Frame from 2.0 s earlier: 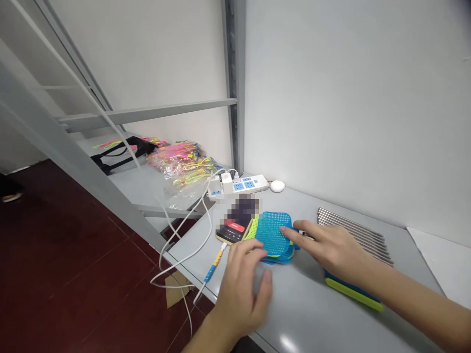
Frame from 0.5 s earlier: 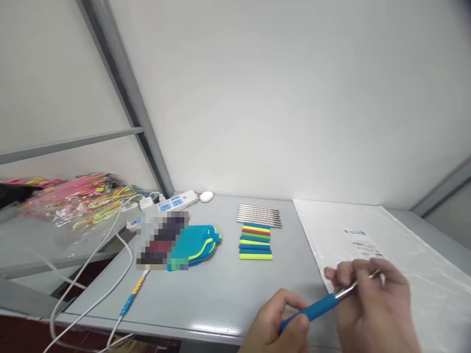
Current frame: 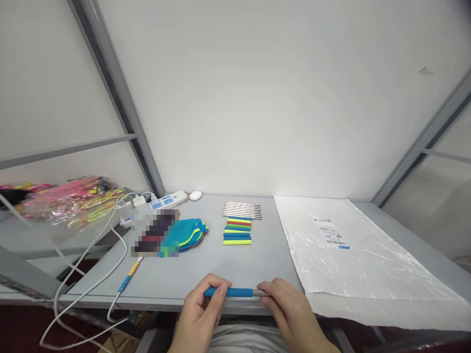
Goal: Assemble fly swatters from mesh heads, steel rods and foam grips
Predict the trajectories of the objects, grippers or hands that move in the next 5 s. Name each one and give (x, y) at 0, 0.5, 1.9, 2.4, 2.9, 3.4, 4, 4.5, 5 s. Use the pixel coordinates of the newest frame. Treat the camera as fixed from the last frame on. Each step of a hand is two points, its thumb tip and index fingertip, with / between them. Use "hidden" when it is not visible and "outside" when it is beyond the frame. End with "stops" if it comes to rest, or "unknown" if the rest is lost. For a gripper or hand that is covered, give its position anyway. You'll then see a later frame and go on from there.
blue foam grip: (229, 292) (241, 304) hidden (244, 218) (265, 254) (257, 285) (253, 296) (261, 253) (243, 276)
steel rod: (259, 292) hidden hidden hidden hidden (265, 280) (272, 282) (267, 273) (263, 265)

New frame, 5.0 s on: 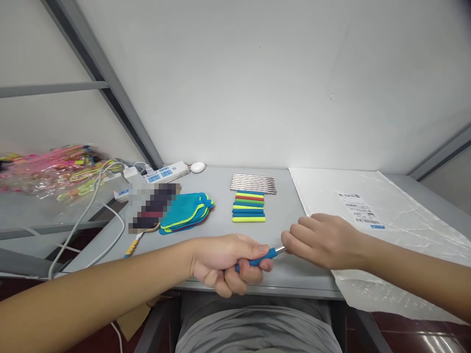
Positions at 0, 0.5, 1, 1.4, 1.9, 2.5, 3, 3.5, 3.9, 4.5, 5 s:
blue foam grip: (256, 260) (266, 240) (256, 224) (253, 223) (248, 227) stops
steel rod: (282, 249) (297, 220) (298, 205) (298, 209) (270, 252) (269, 246) (271, 254) (244, 211) (249, 173) (249, 174) (245, 174)
left hand: (268, 250)/(252, 269) (267, 245)/(264, 239) (260, 227)/(261, 213) (252, 224)/(253, 212) (246, 247)/(247, 253) (239, 242)/(239, 244) (241, 252)/(245, 249) (229, 221)/(226, 205) (229, 229)/(236, 218) (233, 231)/(240, 223) (242, 236)/(248, 222)
right hand: (295, 239)/(296, 240) (316, 213)/(304, 212) (308, 210)/(302, 207) (311, 213)/(303, 209) (300, 256)/(293, 250) (302, 251)/(296, 251) (301, 258)/(297, 254) (263, 214)/(252, 214) (249, 173)/(249, 169) (245, 178)/(245, 173) (241, 179)/(245, 180)

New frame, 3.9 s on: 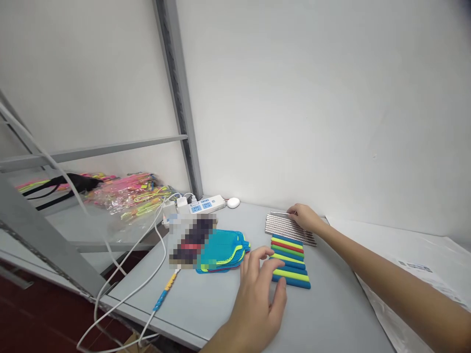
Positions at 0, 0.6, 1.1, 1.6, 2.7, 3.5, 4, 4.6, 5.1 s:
blue foam grip: (291, 281) (291, 281) (291, 281) (291, 281) (302, 316) (293, 284) stops
steel rod: (286, 214) (285, 214) (282, 214) hidden (295, 221) stops
left hand: (278, 281)/(285, 268) (282, 285)/(290, 276) (290, 294)/(297, 276) (308, 310)/(300, 270) (300, 316)/(292, 316) (311, 343)/(318, 315) (286, 299)/(274, 305) (286, 296)/(276, 294) (275, 314)/(266, 270)
right hand: (286, 214)/(286, 209) (282, 218)/(281, 213) (279, 220)/(281, 220) (276, 229)/(278, 218) outside/(327, 303) (321, 340)/(321, 293) (318, 335)/(317, 288) (310, 325)/(312, 284) (326, 328)/(327, 285)

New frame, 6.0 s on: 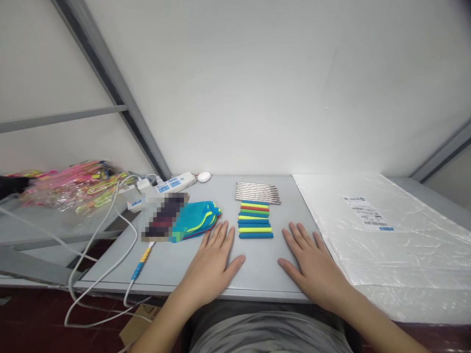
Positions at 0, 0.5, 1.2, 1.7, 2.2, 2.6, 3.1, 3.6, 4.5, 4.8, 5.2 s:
blue foam grip: (256, 235) (256, 235) (256, 235) (248, 241) (248, 242) (250, 244) (251, 247) (247, 248) (249, 248) stops
steel rod: (255, 183) (255, 183) (255, 183) (255, 183) (255, 183) (255, 183) (255, 183) (255, 183) (256, 184) (280, 178) (289, 231)

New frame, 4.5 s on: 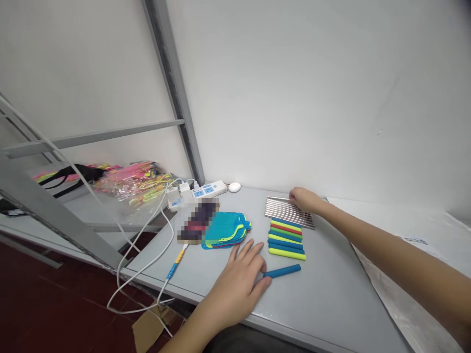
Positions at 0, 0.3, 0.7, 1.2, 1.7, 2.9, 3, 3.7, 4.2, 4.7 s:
blue foam grip: (282, 271) (283, 271) (282, 268) (282, 269) (277, 269) (282, 276) (287, 282) (298, 278) (291, 287) (304, 283)
steel rod: (288, 200) (320, 199) (328, 260) (325, 269) (321, 272) (325, 289) (327, 293) (337, 290) (332, 302) (337, 298)
left hand: (267, 278)/(266, 276) (268, 277)/(266, 275) (267, 270)/(267, 271) (265, 268)/(266, 269) (260, 268)/(263, 270) (276, 272)/(274, 275) (281, 279)/(278, 282) (299, 275)/(297, 279) (275, 229)/(284, 244) (297, 223)/(312, 249)
right hand: (288, 200)/(288, 195) (332, 207)/(331, 207) (337, 263)/(343, 264) (334, 271)/(338, 272) (336, 278)/(336, 279) (344, 300)/(338, 295) (341, 302)/(336, 298) (343, 297)/(341, 292) (344, 312)/(342, 312) (349, 309)/(344, 309)

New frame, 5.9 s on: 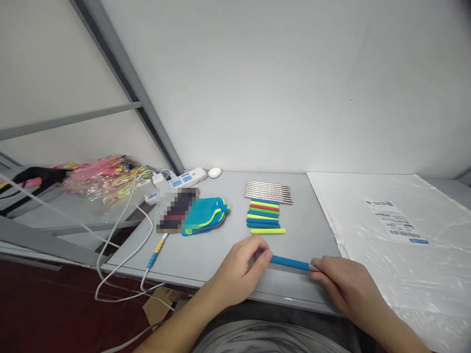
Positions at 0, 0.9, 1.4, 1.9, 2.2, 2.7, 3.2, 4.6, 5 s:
blue foam grip: (288, 262) (276, 268) (275, 260) (274, 258) (274, 260) (274, 262) (274, 262) (159, 283) (166, 280)
steel rod: (313, 268) (302, 271) (300, 265) (300, 264) (300, 264) (300, 265) (299, 265) (162, 240) (170, 237)
left hand: (270, 249)/(267, 261) (257, 264)/(243, 279) (254, 249)/(245, 273) (252, 253)/(244, 273) (253, 256)/(245, 275) (253, 259)/(244, 278) (253, 258)/(244, 276) (169, 242)/(171, 262) (177, 240)/(183, 257)
right hand: (314, 272)/(311, 273) (307, 276)/(304, 273) (305, 270)/(302, 267) (304, 269)/(302, 268) (305, 269)/(302, 268) (305, 268)/(302, 267) (304, 269)/(301, 270) (205, 235)/(200, 218) (215, 222)/(211, 225)

